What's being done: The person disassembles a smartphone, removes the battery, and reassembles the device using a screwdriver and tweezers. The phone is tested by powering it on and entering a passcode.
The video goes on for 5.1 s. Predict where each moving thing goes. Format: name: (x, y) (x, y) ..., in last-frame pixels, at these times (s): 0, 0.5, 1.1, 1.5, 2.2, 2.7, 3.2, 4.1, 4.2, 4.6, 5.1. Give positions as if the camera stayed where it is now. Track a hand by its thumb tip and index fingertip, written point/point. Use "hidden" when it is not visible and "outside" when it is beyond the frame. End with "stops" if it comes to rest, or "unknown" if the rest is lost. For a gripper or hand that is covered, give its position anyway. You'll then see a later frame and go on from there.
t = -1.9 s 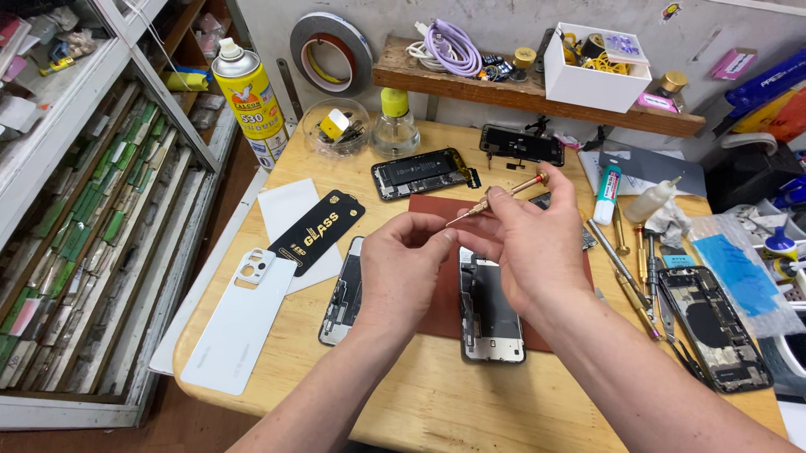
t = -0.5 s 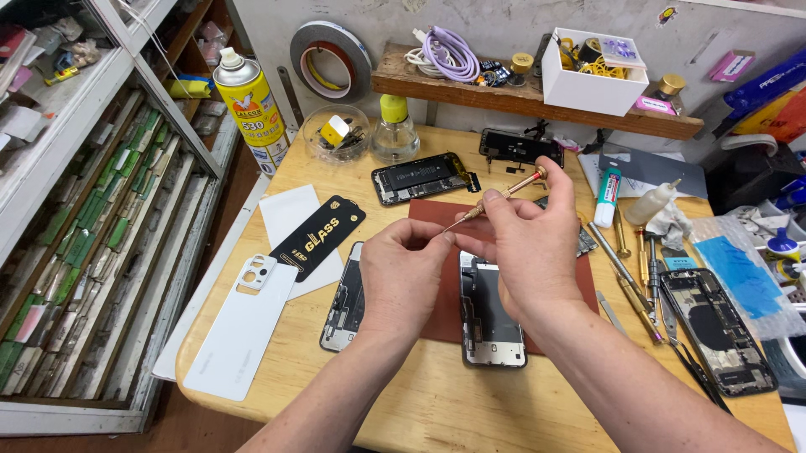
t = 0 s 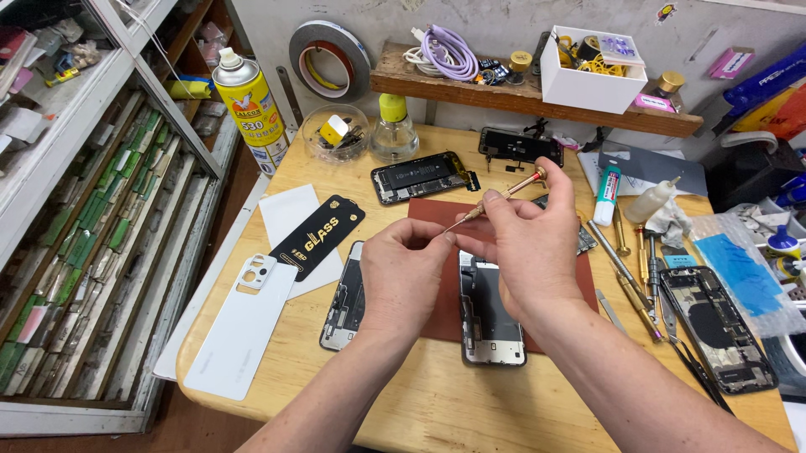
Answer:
copper precision screwdriver: (499, 199) (499, 201) (527, 201) (515, 211) (509, 213) (509, 213) (508, 214) (491, 221) stops
left hand: (449, 233)/(444, 238) (452, 236)/(445, 240) (478, 286)/(454, 256) (470, 285)/(455, 266) (471, 291)/(458, 273) (471, 293)/(457, 274) (478, 295)/(458, 279) (476, 294)/(458, 270) stops
right hand: (493, 194)/(537, 161) (495, 194)/(541, 162) (511, 203)/(556, 150) (501, 218)/(536, 166) (499, 220)/(530, 169) (498, 219)/(530, 167) (497, 221)/(526, 168) (489, 230)/(489, 187) (490, 230)/(490, 189) (495, 225)/(498, 185) (493, 213)/(495, 192)

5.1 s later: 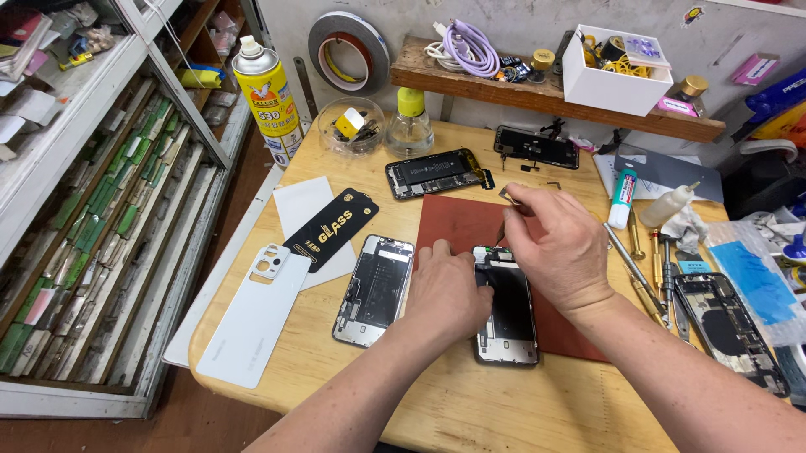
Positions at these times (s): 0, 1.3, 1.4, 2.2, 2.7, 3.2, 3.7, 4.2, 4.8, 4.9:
copper precision screwdriver: (508, 221) (499, 217) (502, 217) (511, 219) (510, 218) (508, 218) (509, 220) (538, 205) (621, 273) (625, 278)
left hand: (488, 293)/(469, 268) (485, 294)/(467, 270) (485, 294)/(469, 270) (487, 293)/(469, 270) (486, 291)/(468, 267) (487, 293)/(469, 268) (486, 294)/(468, 270) (480, 290)/(464, 269) (468, 249)/(450, 237) (469, 241)/(457, 246)
right hand: (508, 213)/(511, 192) (503, 225)/(503, 199) (503, 225)/(504, 199) (509, 222)/(520, 191) (512, 220)/(521, 189) (510, 221)/(519, 190) (509, 223)/(517, 191) (540, 201)/(559, 162) (596, 286)/(603, 256) (568, 291)/(577, 263)

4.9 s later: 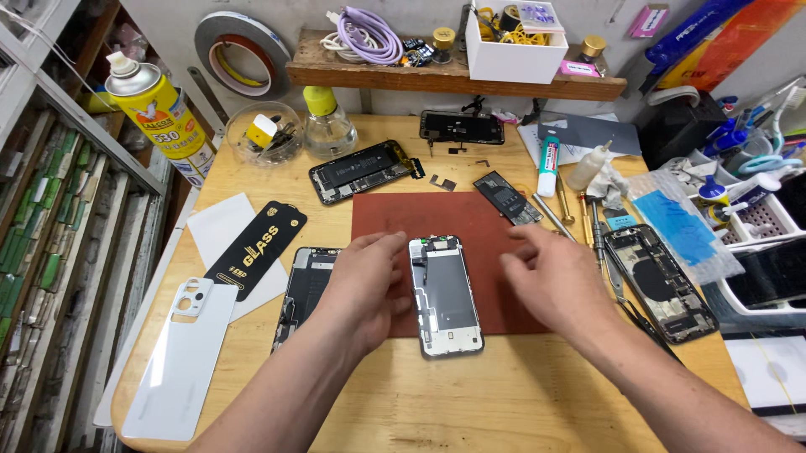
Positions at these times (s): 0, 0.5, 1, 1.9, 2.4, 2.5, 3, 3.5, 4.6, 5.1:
copper precision screwdriver: (548, 245) (564, 266) stops
phone display assembly with shiny backplate: (445, 296) (441, 291) (428, 288) (470, 270) (462, 268) (460, 269) (461, 277) (408, 256) (389, 254) (392, 278)
open phone chassis with charging coil: (659, 283) (659, 283) (659, 283) (659, 283) (659, 283) (659, 283) (649, 278) (680, 270) (454, 250) (481, 280)
left hand: (404, 230)/(397, 236) (375, 221)/(389, 245) (435, 259)/(404, 245) (446, 257)/(443, 257) (437, 253)/(438, 253) (435, 252)/(436, 252) (424, 254)/(427, 251) (375, 246)/(377, 240) (357, 240)/(342, 232) (346, 187)/(333, 164)
right hand: (512, 262)/(518, 233) (451, 267)/(470, 235) (439, 254)/(434, 242) (470, 275)/(457, 267) (485, 258)/(490, 237) (550, 246)/(578, 211) (619, 295)/(660, 229) (639, 277)/(676, 211) (445, 283)/(465, 213) (499, 219)/(512, 191)

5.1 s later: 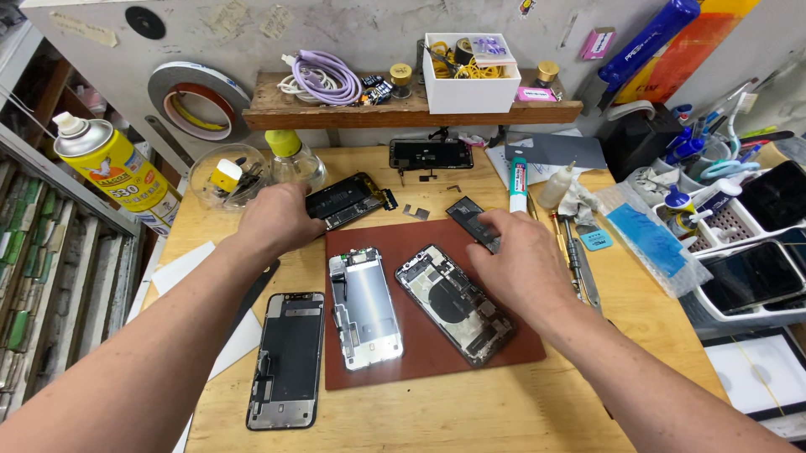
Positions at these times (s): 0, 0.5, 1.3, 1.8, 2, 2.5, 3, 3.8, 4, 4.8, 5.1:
black phone battery: (476, 224) (478, 226) (413, 251) (406, 282) (410, 285) (391, 347) (395, 352) (405, 357) (397, 337) (439, 305) (439, 305)
left hand: (319, 227)/(305, 204) (355, 210)/(349, 198) (410, 253)/(418, 248) (406, 286)/(408, 282) (411, 298)/(414, 289) (379, 327)/(387, 329) (386, 337)/(385, 333) (397, 346)/(390, 341) (387, 331)/(384, 321) (424, 296)/(410, 284) (427, 296)/(413, 284)
right hand: (474, 251)/(486, 221) (485, 258)/(498, 211) (459, 270)/(447, 265) (452, 292)/(445, 293) (453, 298)/(447, 290) (411, 361)/(404, 357) (415, 350)/(409, 344) (414, 353)/(410, 351) (421, 348)/(408, 340) (488, 308)/(479, 296) (486, 313)/(476, 300)

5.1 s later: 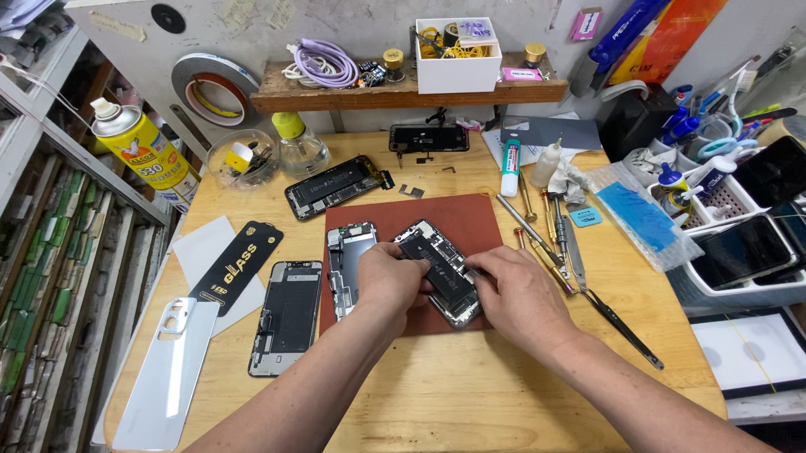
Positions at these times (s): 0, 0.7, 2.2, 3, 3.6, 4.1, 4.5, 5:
phone display assembly with shiny backplate: (351, 262) (351, 262) (351, 262) (350, 244) (342, 277) (357, 257) (490, 198) (525, 192)
open phone chassis with charging coil: (442, 271) (441, 271) (437, 270) (434, 266) (419, 273) (419, 273) (440, 272) (436, 257)
left hand: (425, 264)/(413, 254) (427, 263)/(409, 251) (425, 263)/(402, 244) (407, 270)/(388, 260) (330, 262)/(336, 274) (336, 266)/(332, 265) (415, 297)/(427, 224) (436, 298)/(413, 243)
right hand: (479, 278)/(471, 266) (473, 283)/(459, 268) (476, 278)/(460, 264) (454, 314)/(459, 232) (372, 290)/(389, 261) (397, 259)/(404, 236) (534, 201)/(523, 189) (560, 199)/(548, 184)

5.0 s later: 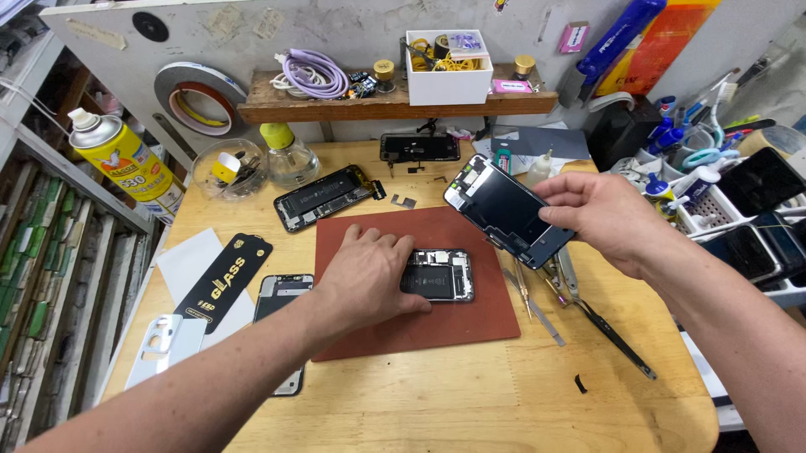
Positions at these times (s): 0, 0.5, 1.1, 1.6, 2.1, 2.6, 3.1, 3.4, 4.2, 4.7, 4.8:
phone display assembly with shiny backplate: (509, 211) (410, 217) (418, 228) (418, 230) stops
black phone battery: (427, 283) (409, 286) stops
left hand: (423, 316)/(399, 259) (384, 227)/(388, 216) (387, 233)/(395, 230) (389, 235)/(394, 236) (389, 236)/(393, 239) stops
right hand: (545, 214)/(534, 199) (436, 202)/(420, 190) (442, 275)/(429, 258) (449, 282)/(427, 265) (448, 282)/(428, 264) (450, 280)/(428, 264) (447, 280)/(426, 266) (449, 279)/(425, 266) (436, 283)/(423, 269) stops

